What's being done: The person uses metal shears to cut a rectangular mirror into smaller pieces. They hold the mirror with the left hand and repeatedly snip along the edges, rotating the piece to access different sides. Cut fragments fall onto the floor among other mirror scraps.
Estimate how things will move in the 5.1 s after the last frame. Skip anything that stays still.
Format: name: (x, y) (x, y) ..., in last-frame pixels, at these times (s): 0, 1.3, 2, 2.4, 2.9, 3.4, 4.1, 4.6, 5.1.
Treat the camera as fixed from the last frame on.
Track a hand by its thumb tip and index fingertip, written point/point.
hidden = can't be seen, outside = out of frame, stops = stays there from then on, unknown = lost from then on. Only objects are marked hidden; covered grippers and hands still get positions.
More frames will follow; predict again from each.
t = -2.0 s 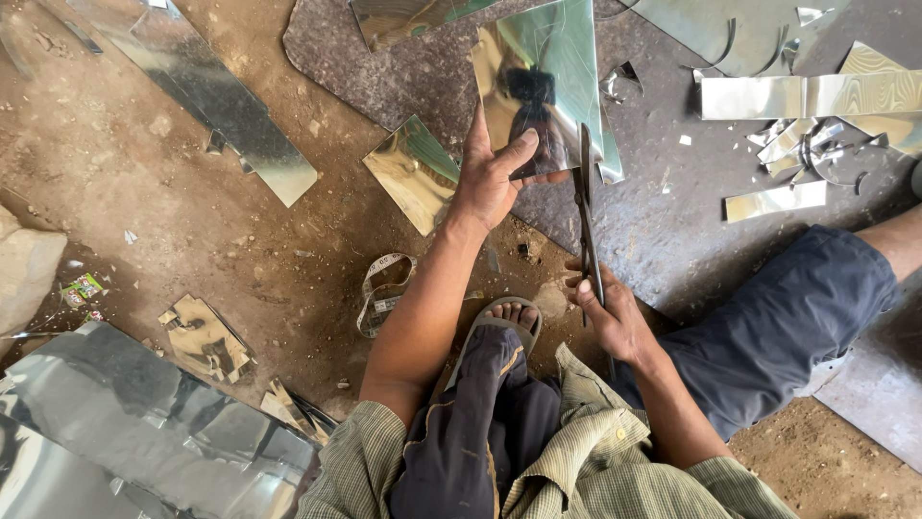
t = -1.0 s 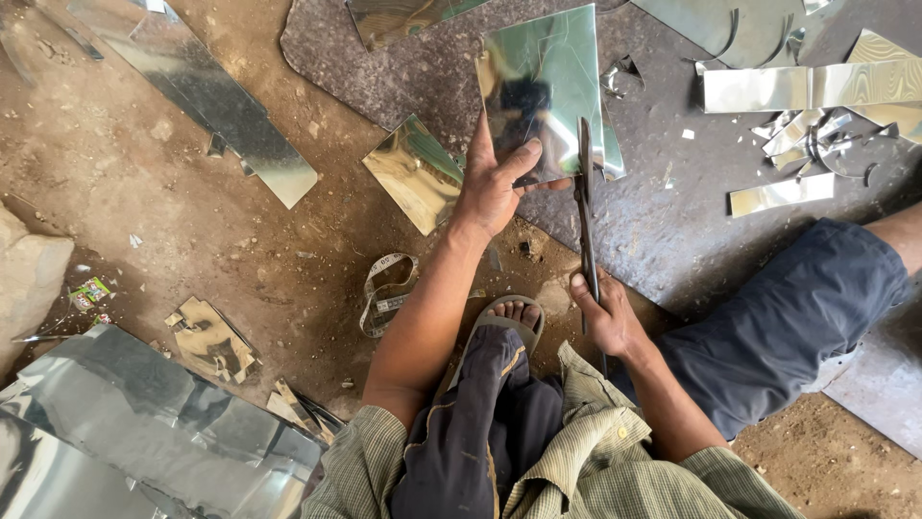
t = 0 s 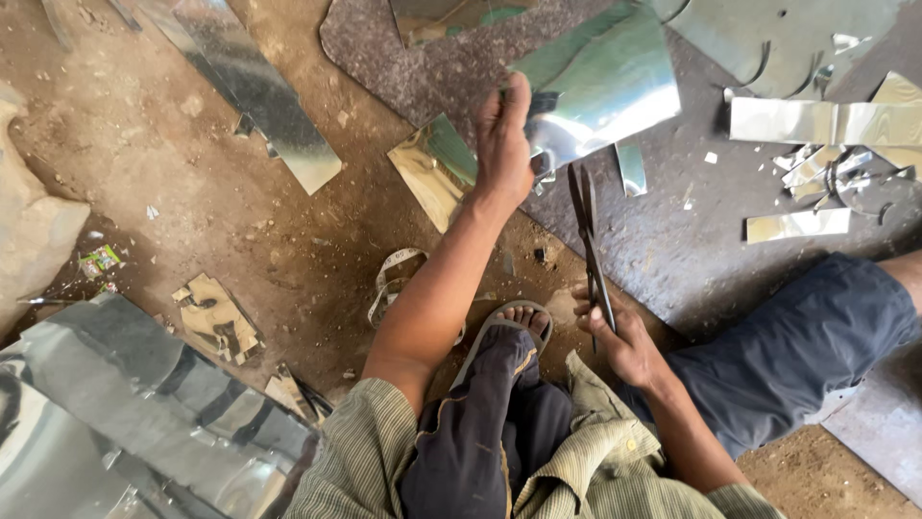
shiny mirror-like metal sheet: (594, 87) (623, 110) (625, 125) (630, 112) (630, 103) (628, 110) (641, 112) (646, 129) (628, 136)
long dark metal shears: (591, 252) (575, 244) (572, 245) (573, 236) (572, 226) (572, 218) (588, 221) (590, 234) (584, 241)
left hand: (513, 82)/(533, 108) (548, 110)/(569, 116) (556, 116)/(569, 135) (557, 102)/(565, 130) (556, 92)/(573, 114) (554, 85)/(575, 115) (602, 84)/(617, 82) (609, 92)/(626, 94) (610, 114)/(622, 93)
right hand: (589, 307)/(575, 293) (578, 303)/(590, 331) (577, 306)/(574, 314) (575, 300)/(584, 320) (570, 293)/(588, 319) (570, 282)/(582, 303) (584, 284)/(585, 298) (592, 298)/(574, 285) (591, 306)/(589, 287)

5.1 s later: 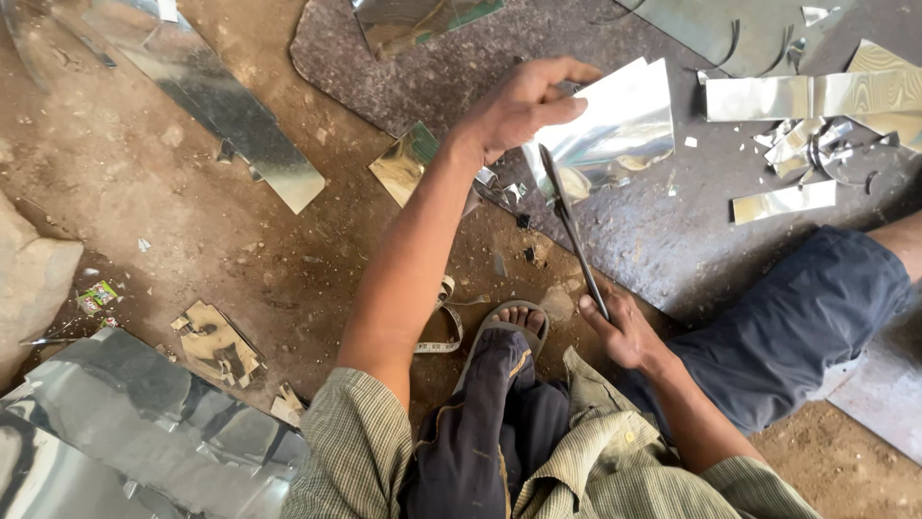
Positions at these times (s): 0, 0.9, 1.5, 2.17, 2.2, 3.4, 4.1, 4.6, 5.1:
shiny mirror-like metal sheet: (602, 130) (567, 68) (565, 67) (559, 98) (558, 98) (560, 120) (548, 168) (597, 139) (594, 139)
long dark metal shears: (572, 236) (583, 224) (581, 225) (577, 225) (576, 225) (577, 231) (600, 281) (591, 245) (583, 244)
left hand: (582, 110)/(593, 88) (550, 69)/(551, 69) (552, 67)/(553, 53) (545, 109)/(537, 76) (544, 110)/(536, 76) (554, 134)/(539, 99) (526, 159)/(531, 135) (560, 144)/(539, 136) (561, 149)/(543, 155)
right hand: (584, 301)/(582, 282) (579, 296)/(570, 307) (570, 296)/(582, 327) (577, 294)/(562, 288) (576, 294)/(562, 289) (574, 299)/(553, 293) (612, 330)/(587, 308) (561, 264)/(540, 264) (554, 263)/(547, 274)

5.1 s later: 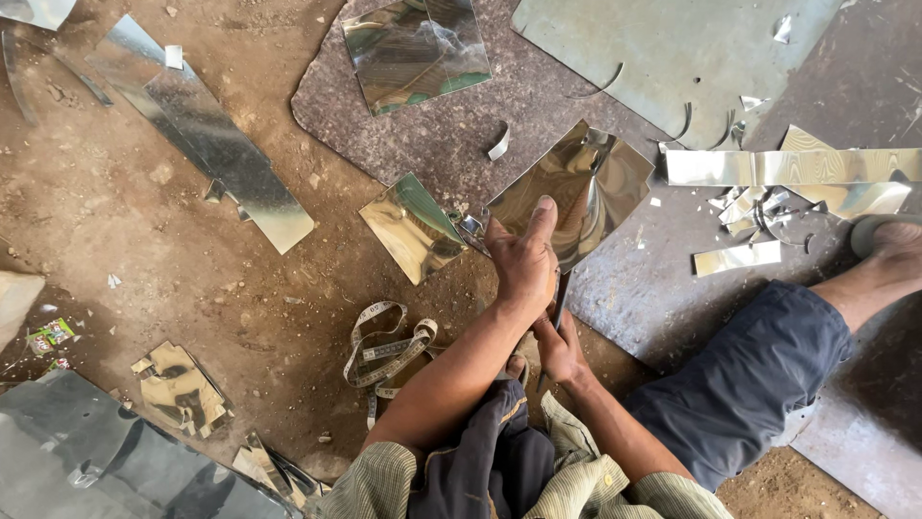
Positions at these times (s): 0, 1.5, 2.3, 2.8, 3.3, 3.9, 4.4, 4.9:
shiny mirror-like metal sheet: (573, 196) (536, 208) (539, 196) (533, 199) (518, 203) (506, 188) (496, 186) (497, 199)
long dark metal shears: (562, 291) (575, 289) (580, 288) (565, 278) (567, 265) (566, 271) (557, 279) (558, 278)
left hand: (544, 203)/(526, 208) (512, 203)/(504, 183) (451, 186)/(474, 155) (535, 216)/(515, 184) (520, 226)/(507, 185) (506, 217)/(503, 174) (492, 215)/(493, 149) (499, 231)/(501, 182)
right hand: (535, 310)/(527, 320) (562, 317)/(562, 340) (570, 324)/(553, 329) (551, 313)/(538, 317) (551, 324)/(538, 324) (554, 335)/(552, 345) (553, 345)/(568, 374) (558, 334)/(545, 340)

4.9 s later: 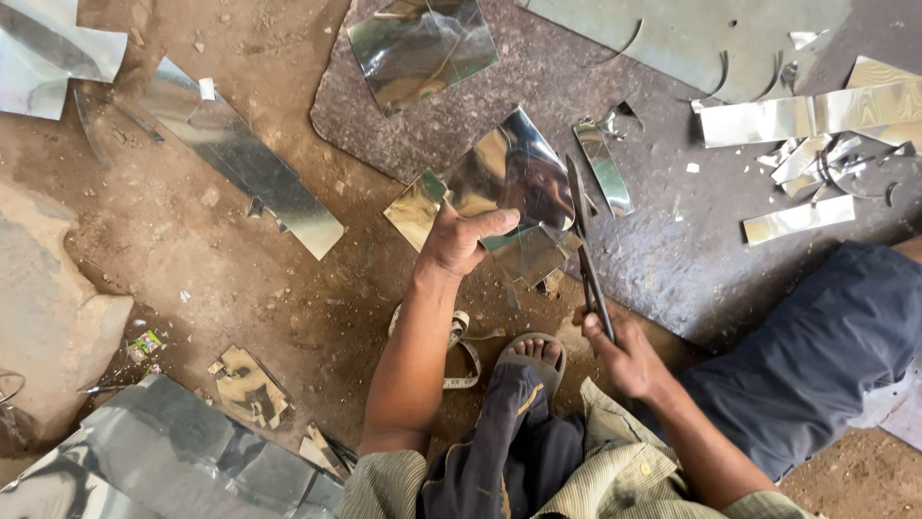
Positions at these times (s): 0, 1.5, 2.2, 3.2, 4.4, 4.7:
shiny mirror-like metal sheet: (509, 187) (509, 207) (505, 186) (572, 191) (515, 185) (518, 186)
long dark metal shears: (588, 259) (582, 265) (545, 228) (600, 235) (581, 251) (582, 254)
left hand: (512, 220)/(512, 169) (498, 233)/(511, 183) (498, 226)/(500, 193) (538, 229)/(534, 217) (496, 216)/(497, 185) (498, 214)/(500, 189)
right hand: (591, 318)/(580, 324) (587, 330)/(604, 352) (561, 311)/(569, 339) (592, 334)/(602, 350) (584, 315)/(574, 311) (588, 314)/(575, 307)

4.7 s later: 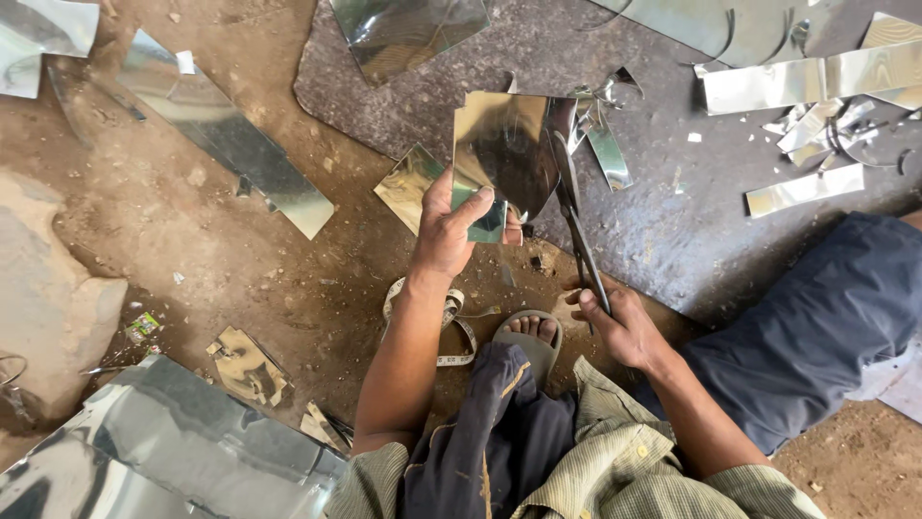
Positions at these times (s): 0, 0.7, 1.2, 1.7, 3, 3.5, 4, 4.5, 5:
shiny mirror-like metal sheet: (507, 161) (505, 162) (503, 156) (501, 164) (514, 183) (518, 188) (508, 182) (542, 158) (534, 165)
long dark metal shears: (576, 231) (578, 232) (577, 234) (575, 241) (576, 229) (577, 226) (577, 232) (599, 223) (593, 227)
left hand: (487, 191)/(489, 165) (487, 190)/(485, 170) (485, 187)/(486, 163) (482, 192)/(482, 174) (498, 212)/(499, 186) (500, 221)/(506, 182) (489, 208)/(499, 178) (516, 215)/(529, 212) (506, 197)/(521, 191)
right hand: (582, 292)/(570, 285) (581, 299)/(585, 304) (579, 304)/(582, 308) (574, 314)/(589, 327) (579, 285)/(599, 319) (579, 280)/(582, 300) (580, 293)/(603, 330) (574, 278)/(581, 308) (570, 282)/(575, 311)

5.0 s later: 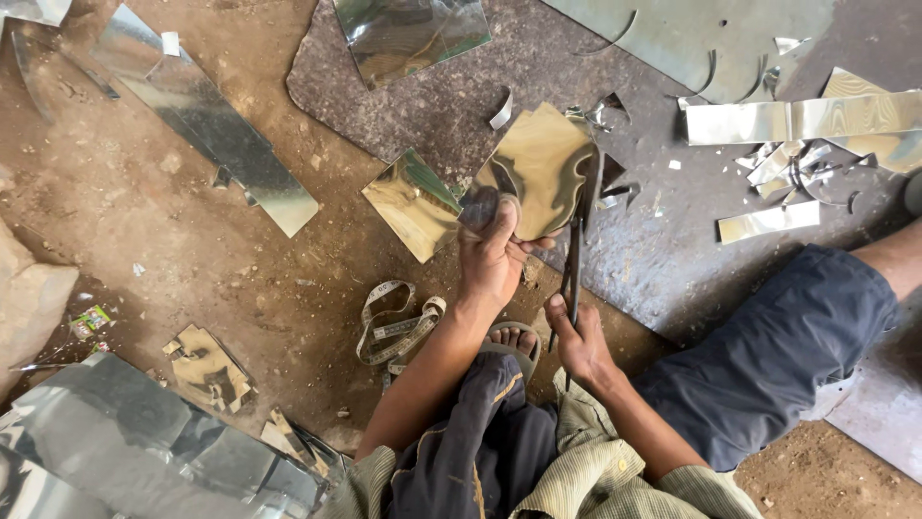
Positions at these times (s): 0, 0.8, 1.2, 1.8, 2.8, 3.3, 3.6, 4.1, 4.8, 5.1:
shiny mirror-like metal sheet: (533, 176) (523, 185) (513, 184) (516, 185) (509, 183) (514, 195) (515, 198) (514, 202) (522, 204) (563, 187)
long dark metal shears: (579, 242) (580, 246) (576, 261) (576, 261) (566, 280) (561, 273) (561, 280) (558, 274) (566, 278) (591, 272)
left hand: (503, 205)/(518, 201) (503, 214)/(516, 220) (489, 202)/(495, 196) (490, 195)/(500, 193) (475, 184)/(473, 180) (479, 202)/(494, 183) (481, 201)/(494, 176) (483, 204)/(495, 181) (485, 203)/(501, 172) (542, 213)/(537, 179)
right hand: (555, 295)/(558, 323) (561, 300)/(558, 310) (566, 318)/(573, 341) (570, 318)/(567, 331) (587, 337)/(604, 358) (589, 337)/(575, 340) (582, 337)/(599, 358) (581, 337)/(571, 341) (582, 338)/(578, 350) (574, 309)/(546, 322)

